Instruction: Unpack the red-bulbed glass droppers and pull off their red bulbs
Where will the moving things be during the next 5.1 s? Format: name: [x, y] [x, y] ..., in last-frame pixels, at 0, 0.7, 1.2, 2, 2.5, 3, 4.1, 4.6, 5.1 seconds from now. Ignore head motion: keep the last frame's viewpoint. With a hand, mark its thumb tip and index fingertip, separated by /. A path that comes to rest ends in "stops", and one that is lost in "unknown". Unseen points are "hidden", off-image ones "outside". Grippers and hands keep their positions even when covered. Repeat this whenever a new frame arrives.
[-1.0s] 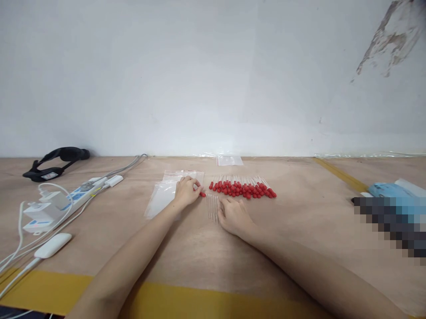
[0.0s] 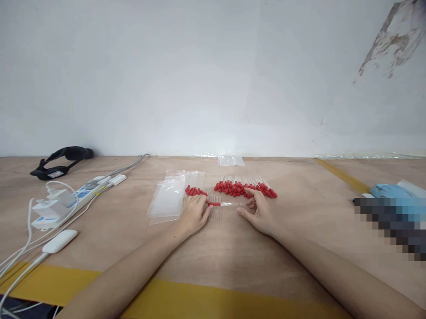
red rubber bulb: [214, 204] [224, 216] [225, 218] [223, 218] [190, 182] [191, 183] hidden hidden hidden
clear glass dropper tube: [230, 204] [231, 215] [231, 218] [232, 219] [236, 202] [222, 207] [224, 207] hidden hidden
red rubber bulb: hidden hidden hidden hidden [216, 187] [216, 187] [212, 185] [223, 210] [227, 212]
clear glass dropper tube: hidden hidden hidden hidden hidden hidden [217, 179] [232, 210] [232, 213]
left hand: [211, 205]/[210, 205] [227, 218]/[227, 216] [227, 219]/[225, 222] [222, 217]/[223, 221] [188, 184]/[192, 179] [190, 184]/[190, 185] [210, 187]/[209, 188] [216, 214]/[221, 210] [230, 216]/[232, 207]
right hand: [241, 210]/[244, 191] [234, 216]/[231, 217] [237, 219]/[233, 219] [247, 219]/[237, 217] [241, 206]/[234, 204] [219, 212]/[221, 207] [230, 220]/[226, 206] [232, 215]/[226, 201] [233, 215]/[225, 211]

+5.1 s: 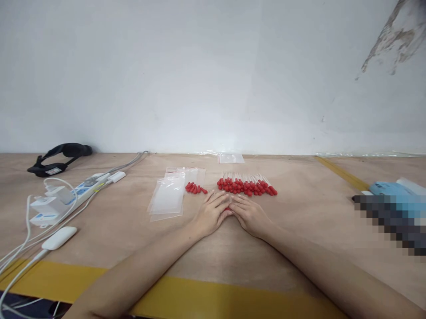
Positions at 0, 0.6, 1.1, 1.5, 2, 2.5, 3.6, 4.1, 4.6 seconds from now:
red rubber bulb: [228, 209] [227, 215] [225, 215] [192, 185] [192, 185] hidden hidden hidden hidden
clear glass dropper tube: [232, 210] [232, 214] [230, 214] [237, 199] [226, 203] [228, 204] hidden hidden hidden
red rubber bulb: hidden hidden hidden [217, 183] [217, 183] [217, 183] [222, 206] [225, 210] [226, 213]
left hand: [230, 213]/[233, 205] [229, 215]/[228, 214] [223, 213]/[223, 215] [193, 188]/[198, 186] [195, 187]/[195, 186] [206, 185]/[204, 184] [217, 209]/[220, 209] [226, 213]/[228, 209] [228, 216]/[230, 214]
right hand: [234, 212]/[226, 208] [237, 215]/[229, 213] [243, 214]/[235, 211] [244, 204]/[237, 197] [230, 205]/[227, 205] [235, 207]/[230, 202] [235, 214]/[228, 200] [235, 213]/[227, 207] [235, 216]/[228, 212]

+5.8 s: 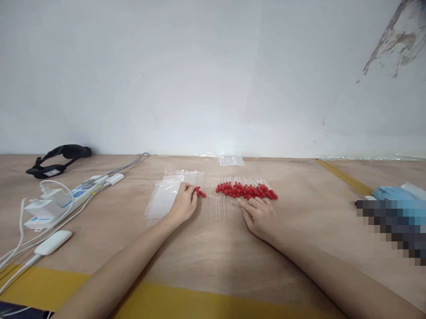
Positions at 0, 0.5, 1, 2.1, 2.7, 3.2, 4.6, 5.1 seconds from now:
clear glass dropper tube: [238, 204] [236, 206] [228, 209] hidden hidden hidden hidden hidden
red rubber bulb: [218, 189] [218, 189] [218, 189] [222, 213] [226, 216] [227, 216] [198, 194] hidden
clear glass dropper tube: hidden hidden hidden [231, 211] [231, 216] [231, 216] [240, 206] [229, 209]
left hand: [197, 192]/[201, 191] [191, 184]/[189, 185] [216, 189]/[211, 188] [217, 216]/[220, 213] [228, 218]/[229, 215] [227, 218]/[228, 218] [200, 200]/[200, 201] [204, 191]/[203, 192]
right hand: [245, 209]/[238, 202] [241, 207]/[238, 207] [225, 222]/[228, 208] [237, 216]/[229, 208] [234, 218]/[230, 214] [234, 218]/[231, 220] [245, 208]/[241, 209] [231, 216]/[231, 212]

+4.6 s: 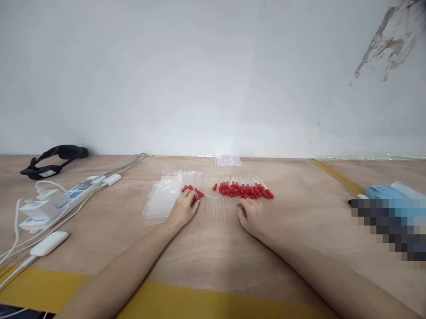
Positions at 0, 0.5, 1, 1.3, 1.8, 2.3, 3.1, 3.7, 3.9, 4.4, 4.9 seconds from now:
clear glass dropper tube: [238, 206] [227, 208] [231, 210] hidden hidden hidden hidden hidden hidden hidden hidden
red rubber bulb: [215, 187] [215, 187] [214, 184] [209, 196] [217, 214] [223, 218] [211, 215] [193, 191] [192, 192] [191, 192] hidden
clear glass dropper tube: [218, 180] [218, 180] [218, 178] [221, 188] [228, 214] [228, 218] [236, 213] [241, 204] [238, 205] [231, 207] [231, 209]
left hand: [198, 199]/[197, 200] [202, 191]/[200, 192] [213, 183]/[209, 185] [206, 198]/[206, 197] [214, 216]/[214, 214] [224, 221]/[228, 217] [213, 214]/[215, 216] [193, 192]/[194, 192] [195, 194]/[195, 194] [193, 194]/[192, 195] [209, 193]/[207, 193]
right hand: [242, 207]/[238, 208] [229, 215]/[228, 211] [237, 209]/[235, 208] [241, 206]/[239, 194] [233, 218]/[229, 211] [231, 219]/[226, 217] [245, 214]/[238, 213] [246, 206]/[239, 206] [244, 207]/[238, 208] [238, 210]/[232, 207] [240, 210]/[233, 209]

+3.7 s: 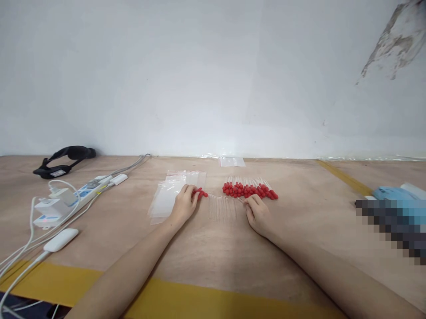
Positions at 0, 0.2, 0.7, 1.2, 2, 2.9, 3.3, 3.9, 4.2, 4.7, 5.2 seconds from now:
clear glass dropper tube: [244, 204] [242, 205] [235, 207] [235, 209] hidden hidden hidden hidden hidden hidden hidden
red rubber bulb: hidden hidden hidden [225, 188] [218, 185] [225, 215] [227, 217] [227, 219] [227, 220] [226, 223] [190, 196]
clear glass dropper tube: hidden hidden hidden hidden [223, 179] [235, 214] [232, 217] [231, 220] [232, 221] [233, 223] [245, 202]
left hand: [197, 192]/[198, 192] [199, 193]/[199, 194] [197, 194]/[196, 195] [212, 193]/[211, 193] [218, 183]/[215, 185] [219, 217]/[221, 214] [228, 221]/[229, 217] [227, 221]/[227, 220] [227, 222]/[226, 223] [224, 223]/[223, 225] [187, 202]/[193, 195]
right hand: [250, 206]/[243, 206] [248, 207]/[241, 208] [241, 210]/[236, 207] [244, 210]/[237, 209] [244, 213]/[236, 210] [237, 216]/[233, 212] [234, 221]/[230, 215] [234, 220]/[233, 218] [237, 221]/[234, 219] [246, 223]/[234, 223] [252, 207]/[243, 200]

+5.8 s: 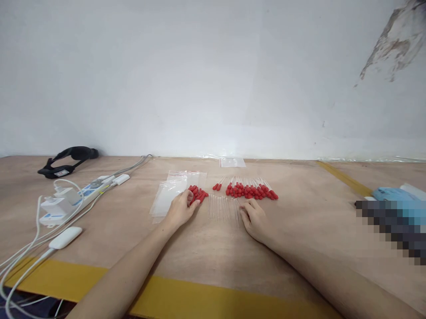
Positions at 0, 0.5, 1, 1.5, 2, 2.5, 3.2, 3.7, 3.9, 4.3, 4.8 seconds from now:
red rubber bulb: [215, 187] [215, 187] [214, 184] [218, 209] [223, 214] [227, 215] [226, 219] [212, 208] [185, 193] [188, 194] hidden
clear glass dropper tube: hidden hidden [218, 177] [232, 209] [232, 214] [231, 215] [231, 220] [241, 205] [245, 202] [241, 208] [236, 211]
left hand: [198, 200]/[194, 199] [214, 184]/[212, 185] [215, 183]/[211, 181] [216, 209]/[215, 210] [224, 217]/[224, 212] [228, 218]/[229, 216] [227, 221]/[227, 222] [210, 206]/[212, 208] [187, 194]/[190, 193] [192, 198]/[189, 198] [204, 188]/[202, 188]
right hand: [244, 210]/[240, 211] [246, 204]/[245, 204] [245, 206]/[244, 204] [248, 204]/[243, 202] [235, 217]/[232, 213] [235, 219]/[228, 216] [242, 222]/[230, 219] [251, 209]/[244, 202] [252, 207]/[246, 201] [246, 208]/[243, 208] [236, 214]/[237, 209]

